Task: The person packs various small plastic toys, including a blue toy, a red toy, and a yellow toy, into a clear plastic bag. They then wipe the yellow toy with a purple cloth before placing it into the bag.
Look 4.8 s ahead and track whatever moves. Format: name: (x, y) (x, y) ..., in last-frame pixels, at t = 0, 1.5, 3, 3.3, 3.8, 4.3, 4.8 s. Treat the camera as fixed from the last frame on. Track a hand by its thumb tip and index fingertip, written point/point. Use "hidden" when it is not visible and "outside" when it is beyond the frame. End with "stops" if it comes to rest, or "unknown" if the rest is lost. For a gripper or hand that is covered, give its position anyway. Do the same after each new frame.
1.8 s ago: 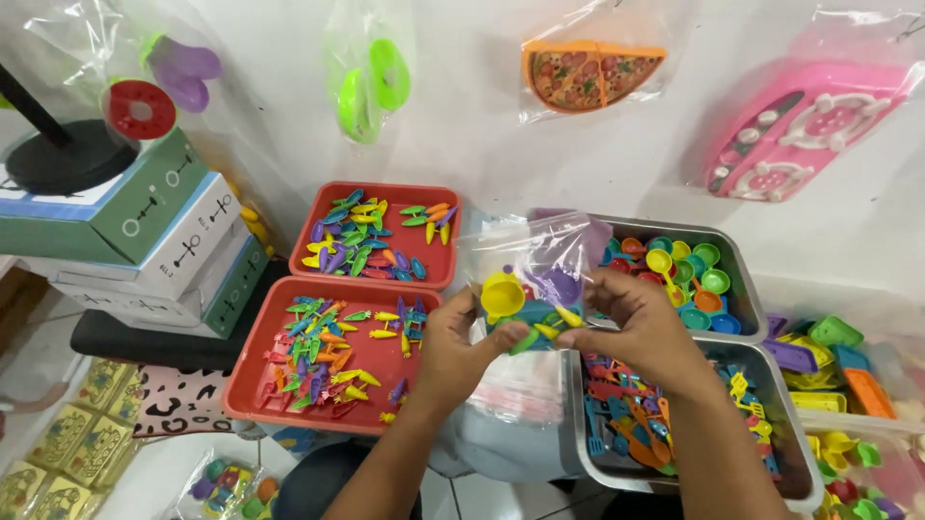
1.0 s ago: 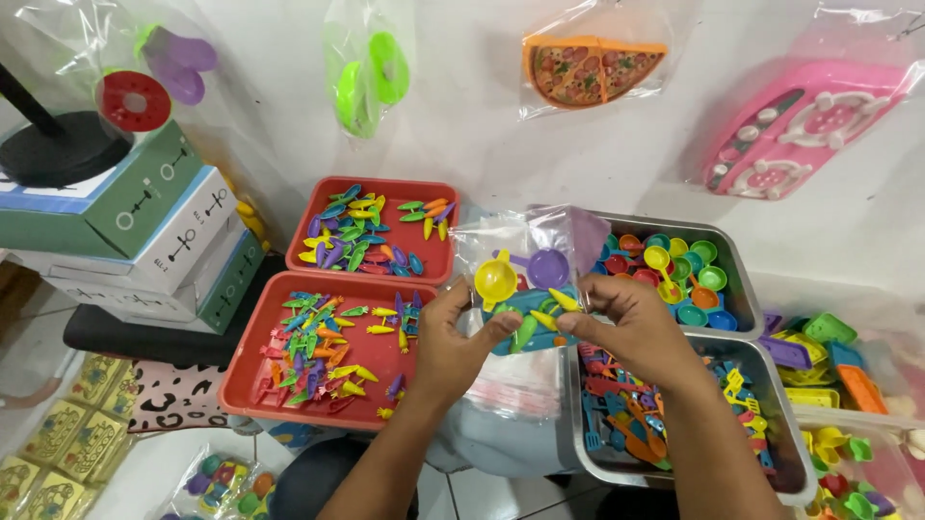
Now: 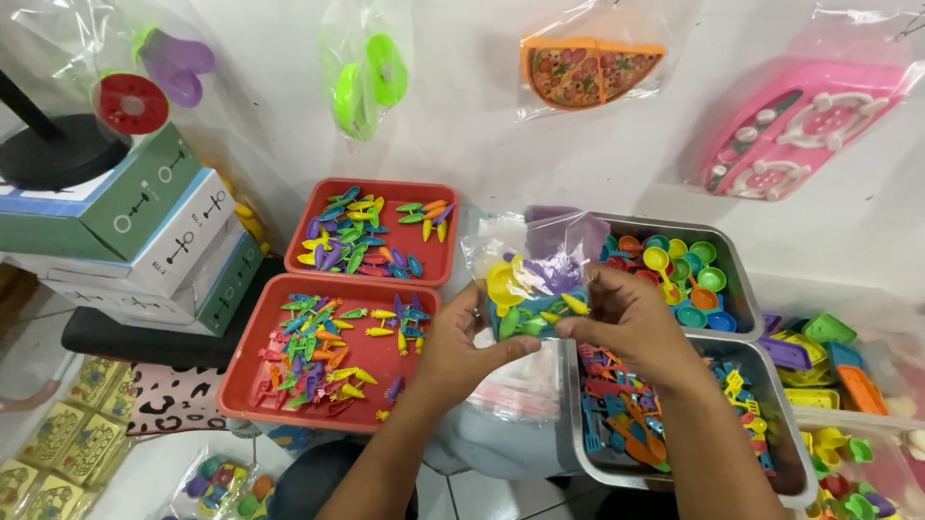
clear plastic bag of colorful toys: (533, 285) (569, 371) (574, 376) (581, 373) (488, 295) (59, 391) (87, 489)
left hand: (541, 353)/(520, 298) (536, 403)/(546, 363) (542, 402)/(552, 371) (545, 401)/(555, 369) (470, 339)/(453, 286) (72, 440)/(64, 412) (97, 514)/(100, 512)
right hand: (557, 333)/(568, 306) (594, 288)/(586, 285) (564, 307)/(581, 321) (577, 306)/(588, 315) (648, 274)/(619, 263) (462, 438)/(450, 412) (376, 467)/(377, 463)

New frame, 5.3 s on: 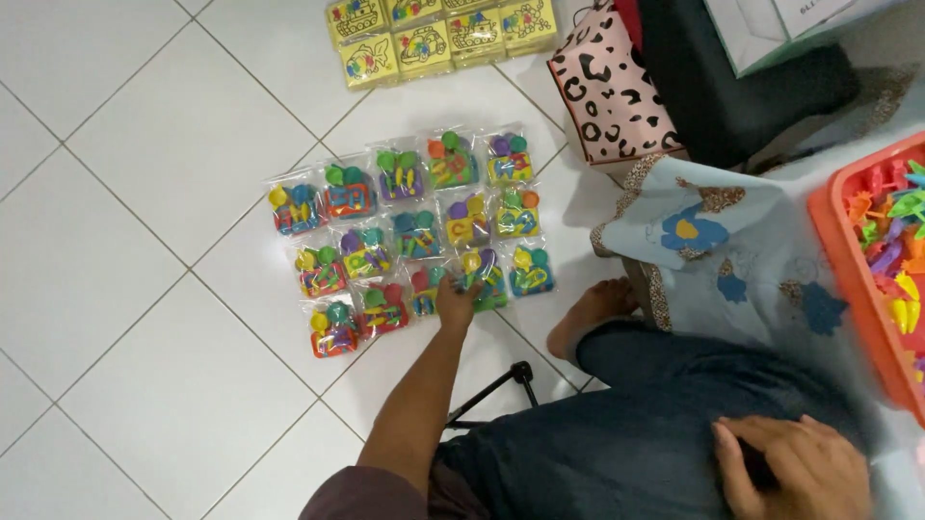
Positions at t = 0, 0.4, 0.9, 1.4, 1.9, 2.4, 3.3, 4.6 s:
clear plastic bag of colorful toys: (481, 274) (463, 288) (459, 284) hidden hidden hidden hidden hidden
left hand: (480, 286)/(454, 275) (463, 302)/(442, 298) (482, 288)/(448, 290) (667, 159)/(659, 86) (791, 262)/(782, 185) (688, 377)/(684, 318) outside outside
right hand: (729, 441)/(738, 439) (694, 415)/(705, 409) (689, 417)/(697, 420) outside outside outside outside outside

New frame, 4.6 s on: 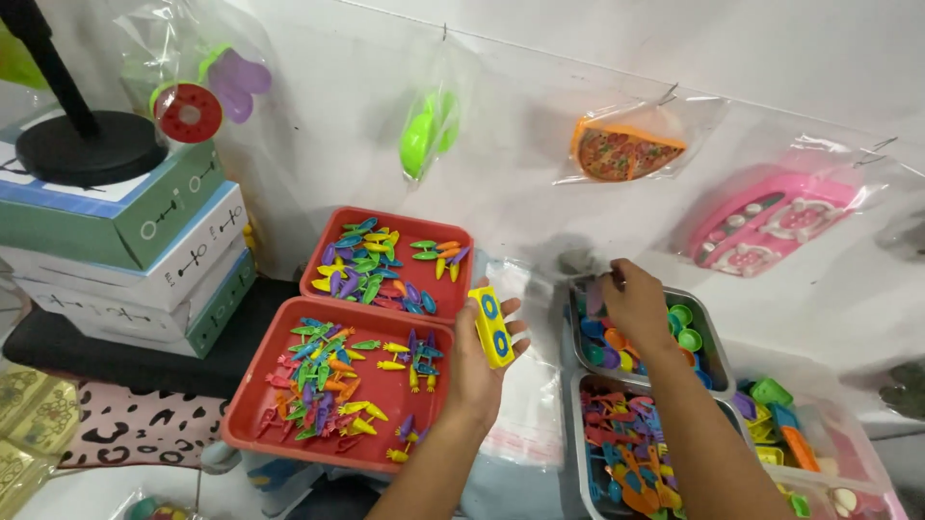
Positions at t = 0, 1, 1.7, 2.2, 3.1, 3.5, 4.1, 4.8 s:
yellow toy stove with blue burners: (491, 326) (547, 358) (565, 344) (586, 351) (586, 359) (580, 360) (550, 339) (545, 354)
purple cloth: (590, 282) (626, 370) (536, 411) (558, 398) (579, 394) (576, 392) (535, 413) (557, 406)
left hand: (468, 304)/(488, 277) (529, 322)/(556, 306) (545, 338)/(571, 315) (583, 355)/(599, 328) (586, 353)/(604, 336) (577, 352)/(597, 332) (534, 334)/(559, 308) (514, 332)/(555, 304)
right hand: (606, 281)/(610, 268) (629, 376)/(635, 342) (567, 420)/(566, 385) (583, 409)/(583, 371) (598, 391)/(602, 366) (593, 395)/(595, 367) (554, 427)/(550, 398) (564, 418)/(564, 388)

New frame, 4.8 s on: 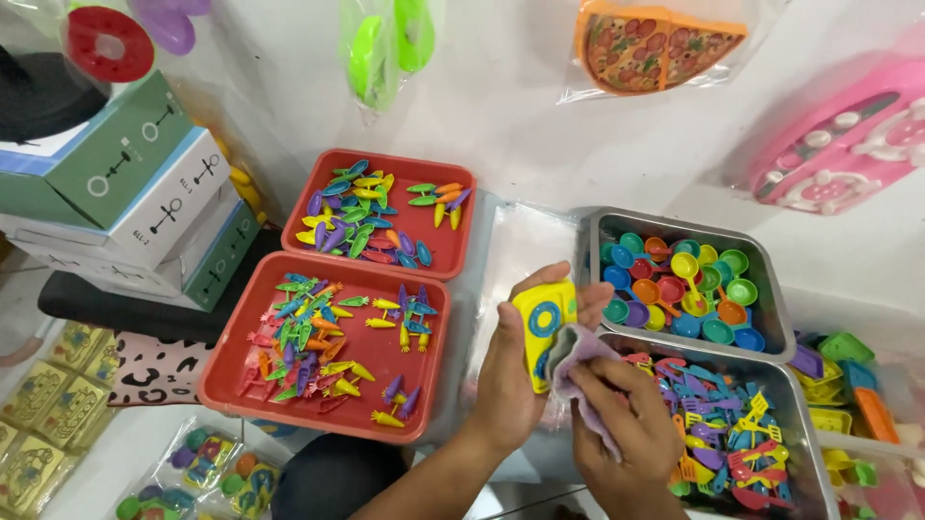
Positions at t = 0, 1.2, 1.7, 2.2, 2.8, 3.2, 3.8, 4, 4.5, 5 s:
yellow toy stove with blue burners: (545, 332) (583, 377) (584, 327) (553, 326) (573, 321) (577, 343) (571, 320) (563, 318) (542, 333) (581, 341)
purple cloth: (581, 373) (628, 355) (597, 357) (574, 374) (584, 382) (625, 360) (585, 378) (575, 388) (580, 376) (611, 370)
left hand: (500, 306)/(564, 265) (612, 371)/(618, 378) (564, 312)/(612, 297) (520, 285)/(569, 270) (529, 321)/(593, 280) (610, 340)/(612, 310) (543, 309)/(596, 287) (540, 305)/(581, 282) (505, 294)/(563, 265) (571, 324)/(618, 296)
right hand: (575, 402)/(575, 368) (632, 375)/(635, 342) (603, 395)/(595, 337) (586, 408)/(571, 356) (574, 415)/(571, 368) (618, 380)/(617, 332) (585, 418)/(579, 364) (571, 422)/(565, 374) (578, 408)/(577, 360) (612, 395)/(615, 338)

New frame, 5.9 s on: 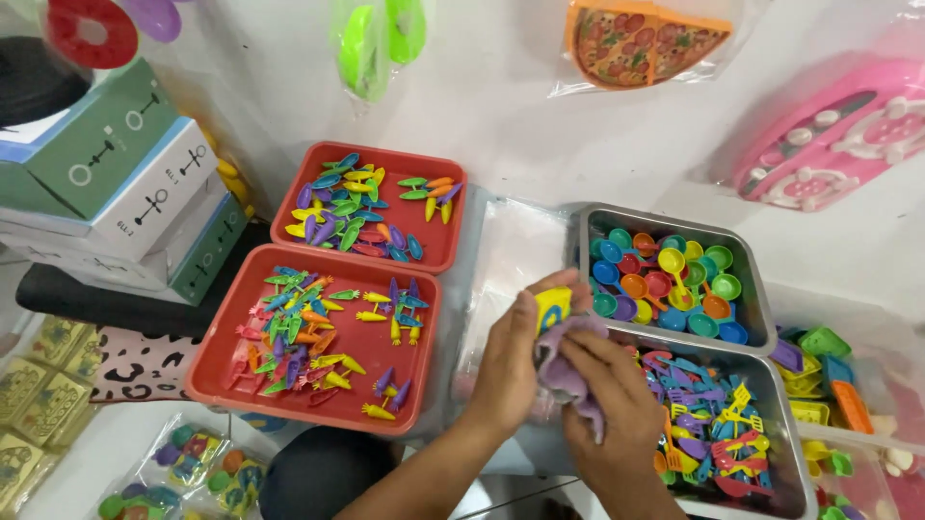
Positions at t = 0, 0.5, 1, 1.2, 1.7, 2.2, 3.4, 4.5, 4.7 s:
yellow toy stove with blue burners: (552, 315) (583, 321) (562, 318) (565, 326) (589, 337) (582, 322) (558, 312) (537, 324) (538, 325)
purple cloth: (569, 367) (600, 374) (568, 381) (573, 388) (626, 368) (585, 380) (616, 359) (579, 391) (579, 375)
left hand: (520, 300)/(574, 278) (568, 324)/(603, 299) (536, 307)/(588, 280) (530, 311)/(594, 287) (581, 344)/(619, 305) (556, 319)/(611, 299) (542, 306)/(580, 278) (510, 303)/(558, 258) (507, 303)/(557, 264)
right hand: (573, 403)/(565, 341) (590, 374)/(596, 338) (560, 413)/(558, 367) (569, 419)/(566, 366) (611, 376)/(614, 345) (574, 405)/(572, 361) (635, 349)/(636, 324) (572, 405)/(577, 358) (571, 392)/(589, 369)

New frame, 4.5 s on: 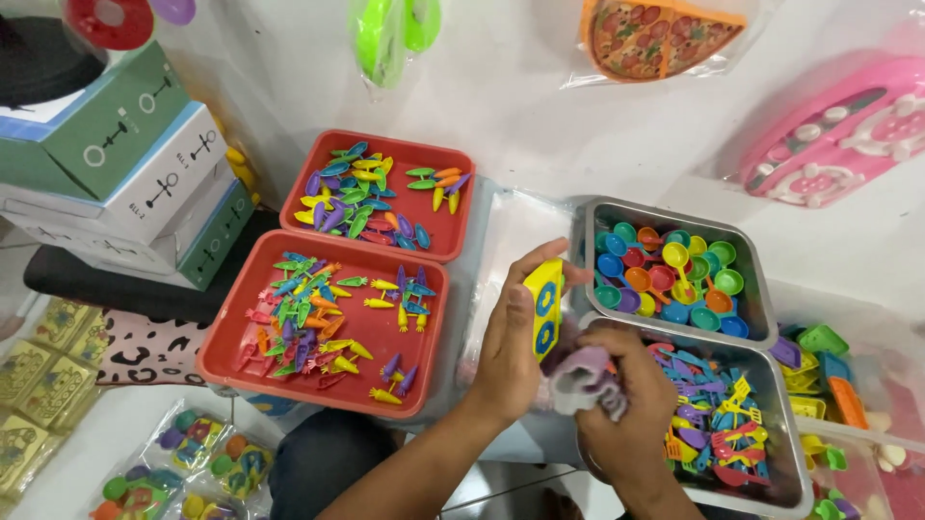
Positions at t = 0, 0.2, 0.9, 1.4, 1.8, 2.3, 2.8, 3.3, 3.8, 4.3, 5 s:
yellow toy stove with blue burners: (545, 309) (545, 311) (559, 298) (549, 313) (556, 306) (556, 311) (549, 322) (549, 318) (579, 339) (546, 326) (507, 311)
purple cloth: (584, 378) (583, 362) (577, 370) (586, 372) (575, 405) (581, 380) (578, 373) (578, 364) (611, 361) (585, 359) (541, 391)
left hand: (518, 287)/(565, 245) (515, 288)/(564, 252) (543, 303)/(579, 266) (539, 332)/(560, 266) (541, 322)/(570, 263) (537, 312)/(573, 264) (526, 284)/(573, 269) (520, 277)/(571, 263) (564, 307)/(618, 302) (585, 332)/(571, 370) (455, 245)/(518, 233)
right hand: (576, 392)/(582, 345) (575, 379)/(594, 356) (565, 384)/(577, 350) (566, 380)/(578, 357) (550, 402)/(574, 399) (566, 388)/(581, 364) (549, 396)/(560, 360) (579, 375)/(572, 339) (595, 368)/(603, 331) (566, 378)/(568, 347) (525, 423)/(526, 380)

